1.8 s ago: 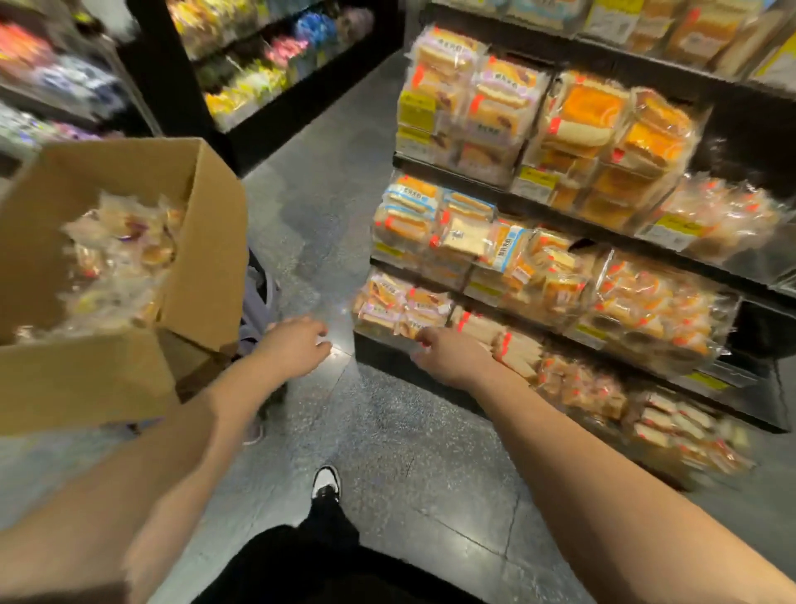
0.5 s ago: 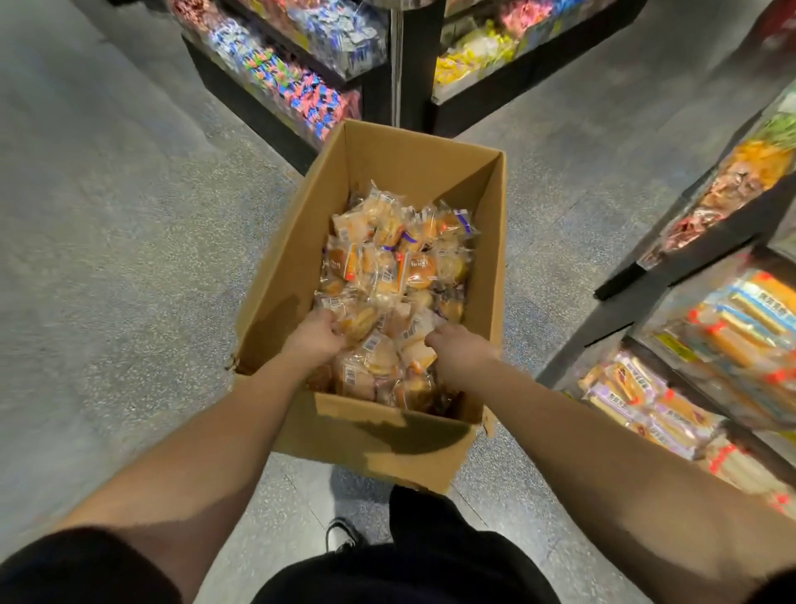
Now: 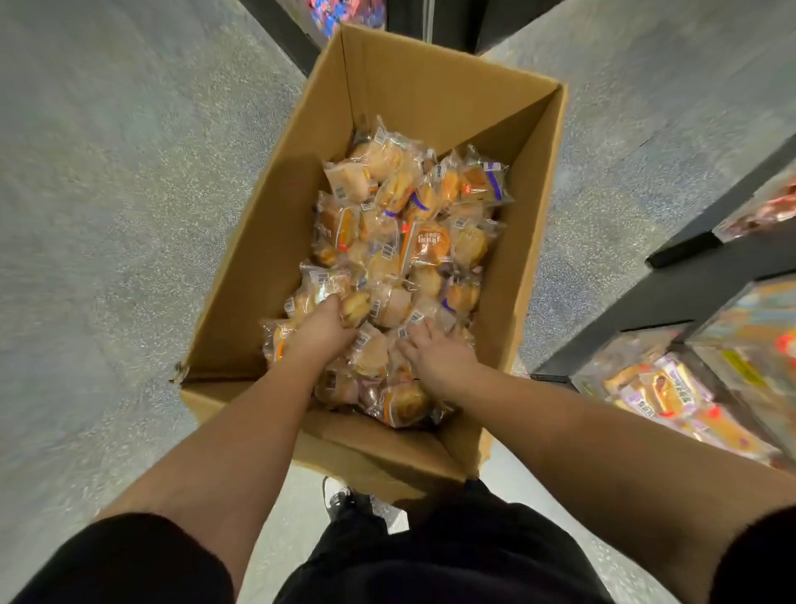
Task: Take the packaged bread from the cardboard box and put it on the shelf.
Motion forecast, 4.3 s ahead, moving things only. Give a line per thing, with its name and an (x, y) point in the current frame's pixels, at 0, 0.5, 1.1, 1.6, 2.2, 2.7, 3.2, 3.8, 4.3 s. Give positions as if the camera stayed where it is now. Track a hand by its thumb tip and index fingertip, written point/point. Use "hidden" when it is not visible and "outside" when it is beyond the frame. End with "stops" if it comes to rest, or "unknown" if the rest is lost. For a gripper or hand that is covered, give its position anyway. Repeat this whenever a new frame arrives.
round bun in clear wrapper: (347, 305) (329, 288) (355, 349) outside outside outside outside outside outside
round bun in clear wrapper: (420, 339) (409, 351) (479, 416) outside outside outside outside outside outside
left hand: (356, 328)/(340, 304) (324, 300)/(305, 288) (335, 370)/(325, 326) outside outside unknown
right hand: (428, 366)/(401, 333) (409, 365)/(407, 326) (506, 511)/(461, 403) outside outside outside outside outside outside

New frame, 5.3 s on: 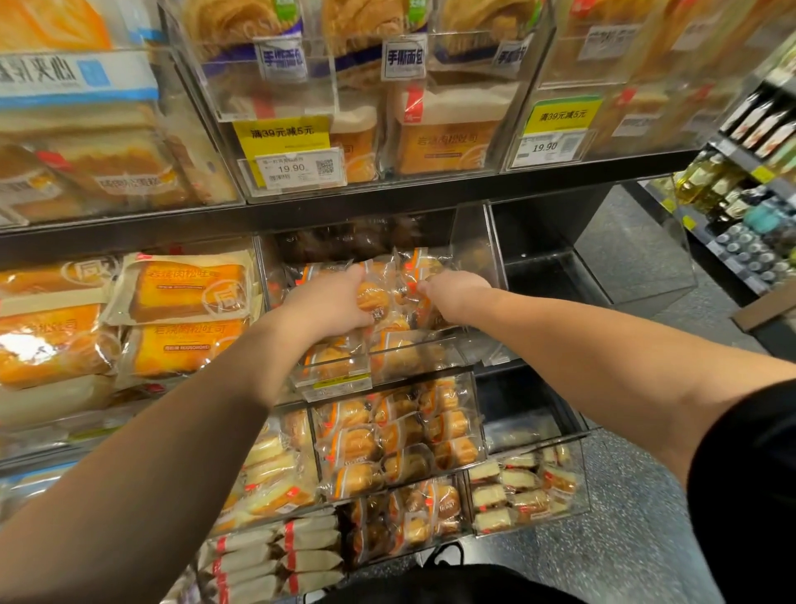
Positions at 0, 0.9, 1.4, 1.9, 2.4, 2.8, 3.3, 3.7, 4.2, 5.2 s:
round bun in clear wrapper: (372, 295) (390, 295) (444, 299) (445, 314) (444, 316) (434, 313) (434, 313) (434, 313) (434, 313) hidden
left hand: (372, 313)/(363, 271) (398, 296)/(376, 261) (453, 320)/(430, 275) (441, 332)/(439, 313) (434, 321)/(427, 320) (424, 332)/(419, 330) (419, 324)/(413, 324) (377, 306)/(377, 302) (189, 562)/(193, 547) unknown
right hand: (461, 304)/(418, 280) (452, 278)/(442, 260) (456, 309)/(446, 272) (459, 310)/(446, 291) (465, 320)/(463, 303) (471, 314)/(473, 316) (471, 309)/(460, 303) (493, 315)/(488, 296) (346, 543)/(358, 490) unknown

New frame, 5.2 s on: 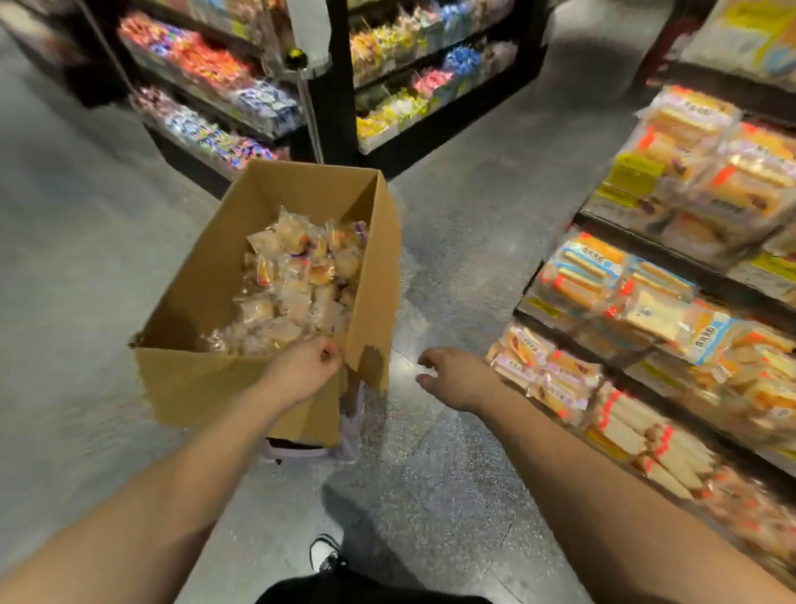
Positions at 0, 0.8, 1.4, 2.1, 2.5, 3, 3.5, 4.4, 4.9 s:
round bun in clear wrapper: hidden (253, 333) (260, 341) (233, 284) (238, 275) (364, 317) (713, 411) outside outside
round bun in clear wrapper: hidden (325, 329) (338, 334) (295, 275) (291, 270) (415, 320) outside outside outside
left hand: (337, 355)/(334, 356) (275, 330)/(270, 316) (299, 342)/(276, 322) (237, 287)/(242, 285) (231, 272)/(250, 271) (381, 305)/(382, 311) (708, 427)/(698, 405) outside outside
right hand: (417, 372)/(420, 357) (333, 313)/(326, 311) (340, 337)/(337, 337) (286, 274)/(296, 280) (288, 257)/(294, 267) (417, 322)/(413, 316) outside/(792, 444) outside outside

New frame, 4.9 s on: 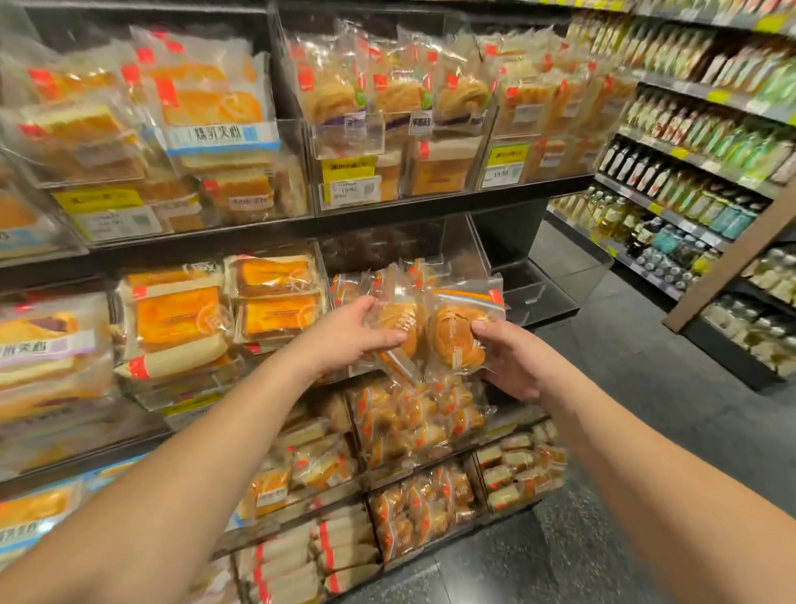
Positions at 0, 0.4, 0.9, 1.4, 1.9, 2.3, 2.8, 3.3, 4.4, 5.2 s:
round bun in clear wrapper: (397, 328) (379, 263) (366, 266) (362, 267) (352, 257) (351, 260) (348, 261) (347, 263) (347, 263) hidden
round bun in clear wrapper: (459, 331) (453, 250) (414, 254) (404, 255) (402, 249) (399, 250) (397, 249) (393, 247) (375, 334) hidden
left hand: (410, 331)/(384, 295) (381, 276)/(375, 245) (353, 271)/(355, 254) (345, 273)/(347, 247) (356, 287)/(352, 262) (355, 290)/(347, 262) (361, 287)/(348, 267) (364, 294)/(341, 275) (253, 545)/(241, 512) unknown
right hand: (463, 326)/(450, 320) (454, 268)/(453, 236) (417, 265)/(407, 244) (401, 270)/(392, 250) (391, 262)/(398, 233) (393, 248)/(407, 250) (384, 260)/(389, 260) (390, 281)/(375, 264) (349, 518)/(348, 465) unknown

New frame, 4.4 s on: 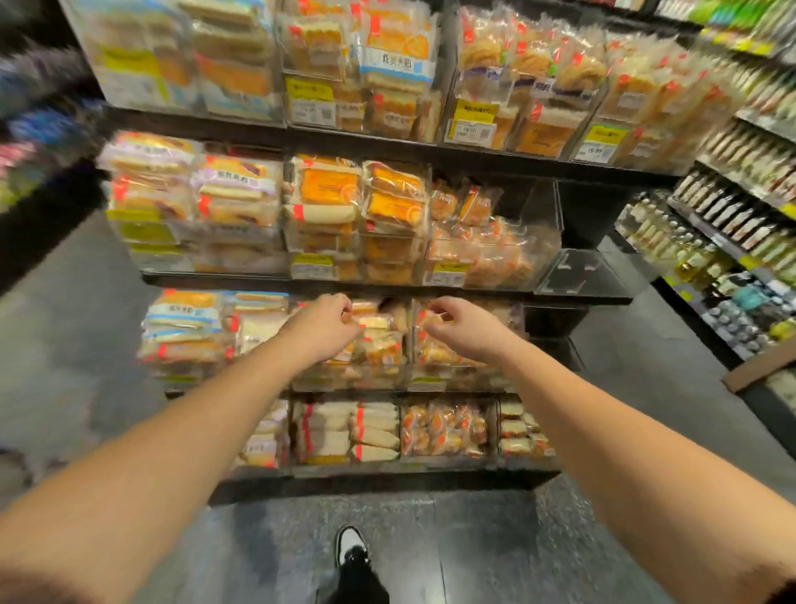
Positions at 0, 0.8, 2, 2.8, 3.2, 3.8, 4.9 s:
round bun in clear wrapper: hidden hidden outside outside outside outside (62, 538)
round bun in clear wrapper: hidden hidden outside outside outside outside (246, 558)
left hand: (360, 319)/(351, 307) outside outside outside outside outside (45, 523)/(66, 506)
right hand: (424, 324)/(426, 303) outside outside outside outside outside (244, 569)/(230, 534)

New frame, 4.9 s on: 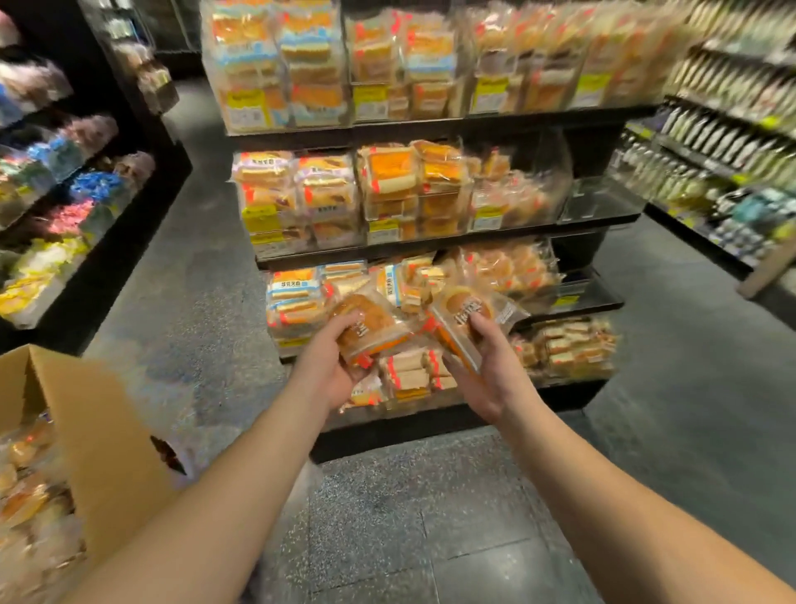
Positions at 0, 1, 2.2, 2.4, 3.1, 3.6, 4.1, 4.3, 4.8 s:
round bun in clear wrapper: (367, 326) (527, 226) (503, 140) (496, 153) (481, 171) stops
round bun in clear wrapper: (463, 318) (564, 209) (561, 130) (550, 139) (524, 153) (517, 155) (517, 154) (519, 154) (525, 151)
left hand: (362, 316)/(362, 314) (538, 210)/(533, 206) (518, 139)/(507, 125) (508, 154)/(500, 141) (487, 165)/(481, 156) (474, 164)/(474, 153) (474, 164)/(472, 153) (476, 165)/(475, 151) (506, 162)/(496, 144)
right hand: (466, 318)/(448, 313) (572, 215)/(546, 226) (558, 145)/(551, 133) (545, 153)/(538, 143) (517, 165)/(510, 159) (508, 164)/(502, 153) (506, 167)/(503, 152) (508, 165)/(507, 152) (523, 151)/(523, 139)

